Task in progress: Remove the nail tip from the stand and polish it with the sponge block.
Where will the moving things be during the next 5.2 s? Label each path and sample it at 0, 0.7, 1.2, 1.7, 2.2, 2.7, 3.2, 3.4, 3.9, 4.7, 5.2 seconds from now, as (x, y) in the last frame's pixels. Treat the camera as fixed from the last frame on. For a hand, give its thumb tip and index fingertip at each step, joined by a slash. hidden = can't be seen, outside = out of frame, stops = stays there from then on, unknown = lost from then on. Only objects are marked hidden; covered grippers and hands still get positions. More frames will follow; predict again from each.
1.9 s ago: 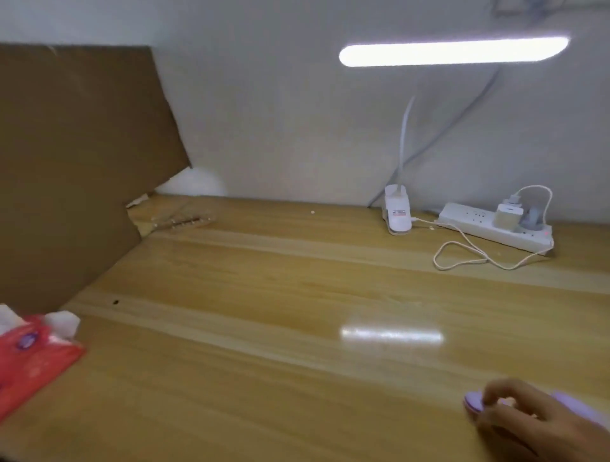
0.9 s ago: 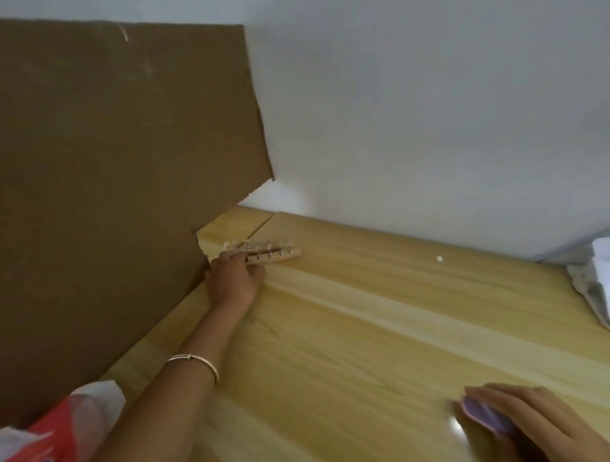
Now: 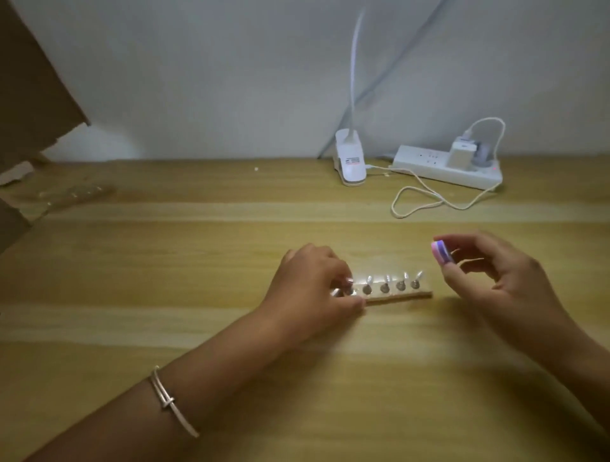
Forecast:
purple and pink sponge block: (441, 252) (447, 261) (396, 309) (396, 316) (400, 303) (407, 298) (391, 310) (398, 308) (409, 293) (400, 300) (394, 317)
clear nail tip on metal holder: (350, 282) (360, 284) (384, 311) (389, 314) (393, 316) (390, 309) (382, 313) (387, 312) (392, 310) (392, 314) hidden
left hand: (369, 295)/(355, 282) (358, 288)/(363, 284) (382, 319)/(396, 313) (385, 318)/(402, 316) (390, 321)/(401, 316) (385, 316)/(396, 318) (385, 315)/(396, 315) (386, 315)/(399, 313) (385, 316)/(396, 312) (387, 319)/(400, 318) (389, 321)/(403, 313)
right hand: (439, 265)/(432, 243) (444, 273)/(441, 252) (412, 309)/(396, 295) (416, 312)/(395, 302) (419, 304)/(400, 288) (423, 296)/(410, 282) (415, 308)/(393, 294) (419, 307)/(399, 291) (422, 296)/(411, 278) (417, 304)/(400, 289) (415, 317)/(395, 301)

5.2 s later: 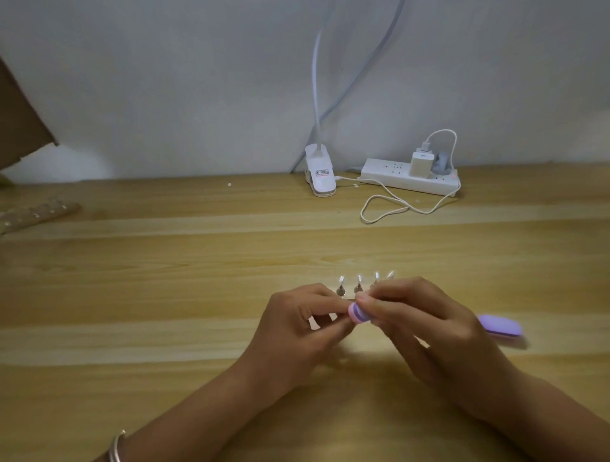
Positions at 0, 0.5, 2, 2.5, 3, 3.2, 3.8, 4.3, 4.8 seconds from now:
purple and pink sponge block: (360, 311) (355, 315) (369, 300) (370, 304) (365, 307) (370, 302) (362, 307) (369, 297) (373, 295)
right hand: (381, 310)/(361, 295) (377, 312)/(357, 295) (383, 302)/(367, 284) (382, 304)/(371, 290) (382, 303)/(367, 295) (384, 302)/(372, 290) (376, 306)/(364, 293) (382, 302)/(369, 285) (381, 300)/(370, 284)

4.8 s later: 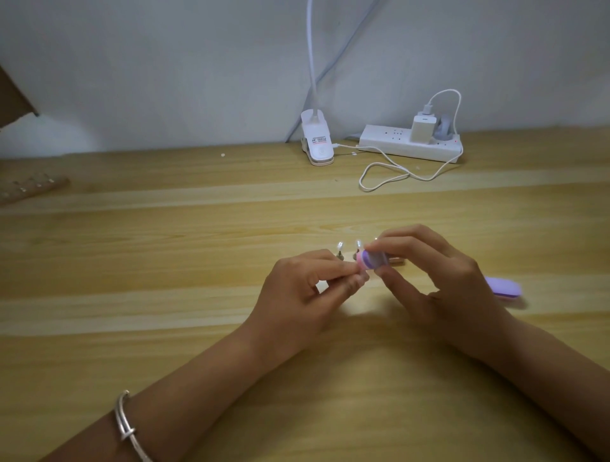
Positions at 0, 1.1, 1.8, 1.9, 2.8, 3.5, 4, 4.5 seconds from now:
purple and pink sponge block: (373, 259) (363, 275) (365, 272) (375, 260) (366, 271) (364, 274) (367, 272) (362, 279)
right hand: (381, 264)/(370, 248) (379, 272)/(364, 258) (382, 269)/(367, 256) (389, 259)/(376, 249) (379, 268)/(367, 255) (383, 268)/(361, 254) (383, 270)/(365, 257) (380, 273)/(362, 265)

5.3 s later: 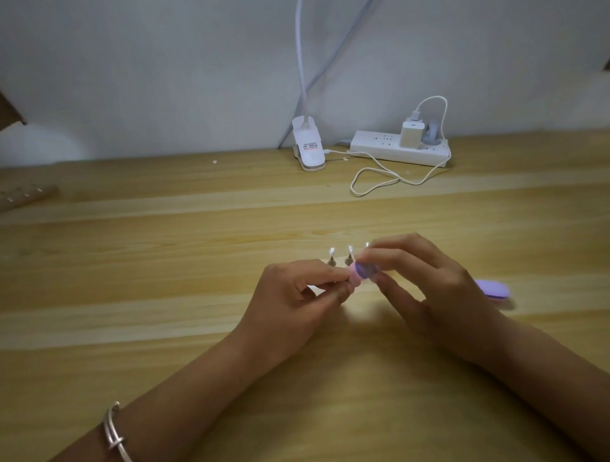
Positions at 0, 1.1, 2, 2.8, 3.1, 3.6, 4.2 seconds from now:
purple and pink sponge block: (363, 271) (354, 282) (362, 267) (368, 264) (371, 263) (368, 266) (362, 263)
wooden nail tip stand: (347, 264) (347, 264) (347, 264) (345, 270) (338, 278) stops
clear nail tip on metal holder: (351, 280) hidden (319, 255) (314, 261) (302, 273) (302, 277) (303, 284)
clear nail tip on metal holder: (332, 252) (332, 252) (332, 252) (330, 256) (321, 264) (325, 272) (343, 270)
left hand: (351, 283)/(362, 279) (342, 279)/(358, 275) (323, 258)/(333, 252) (322, 272)/(325, 259) (321, 280)/(321, 267) (328, 271)/(327, 272) (348, 274)/(348, 268)
right hand: (377, 270)/(362, 256) (364, 283)/(356, 272) (371, 271)/(361, 258) (378, 264)/(368, 252) (381, 267)/(369, 255) (377, 271)/(365, 259) (378, 262)/(360, 246)

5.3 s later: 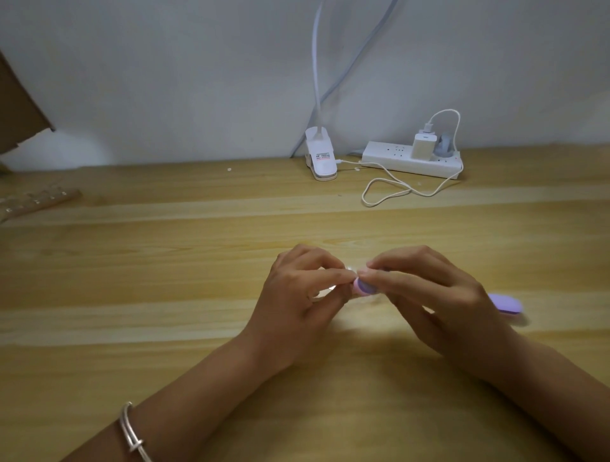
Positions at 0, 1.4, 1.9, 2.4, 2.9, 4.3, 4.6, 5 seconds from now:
purple and pink sponge block: (367, 285) (367, 287) (383, 268) (371, 281) (374, 284) (374, 278) (371, 285) (380, 280)
clear nail tip on metal holder: hidden hidden (363, 279) (363, 281) (363, 283) (368, 298) (366, 293) (363, 285)
left hand: (352, 283)/(360, 275) (363, 288)/(370, 281) (361, 285)/(366, 278) (362, 286)/(370, 278) (362, 288)/(371, 282) (372, 300)/(380, 294) (361, 295)/(371, 299) (356, 286)/(369, 304)
right hand: (388, 280)/(365, 267) (379, 284)/(366, 273) (390, 271)/(383, 257) (384, 277)/(372, 268) (387, 280)/(373, 271) (394, 276)/(376, 261) (392, 281)/(371, 267) (397, 277)/(383, 264)

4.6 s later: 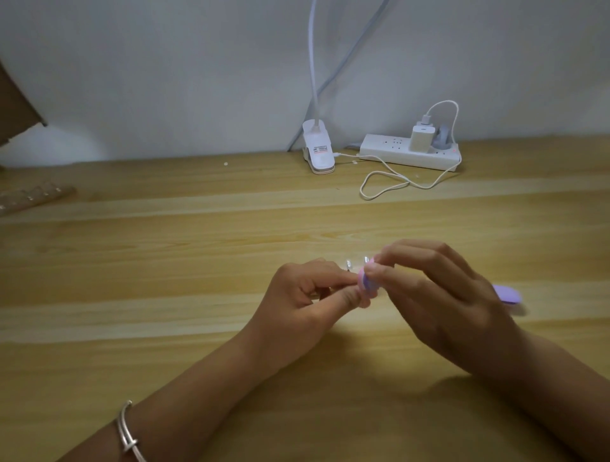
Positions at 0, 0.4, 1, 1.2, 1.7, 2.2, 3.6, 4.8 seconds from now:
purple and pink sponge block: (371, 277) (380, 272) (375, 273) (361, 288) (377, 267) (391, 252) (373, 275) (378, 270)
clear nail tip on metal holder: (366, 285) (363, 278) (361, 274) (362, 275) (363, 279) (366, 279) (362, 282) (361, 272)
left hand: (361, 287)/(371, 291) (356, 278)/(369, 296) (354, 278)/(367, 300) (356, 277)/(372, 299) (353, 278)/(367, 302) (360, 282)/(372, 291) (358, 284)/(365, 279) (355, 280)/(360, 275)
right hand: (391, 273)/(370, 260) (396, 270)/(382, 256) (393, 267)/(376, 252) (384, 280)/(365, 267) (394, 263)/(378, 251) (402, 256)/(391, 237) (386, 271)/(371, 256) (393, 267)/(379, 258)

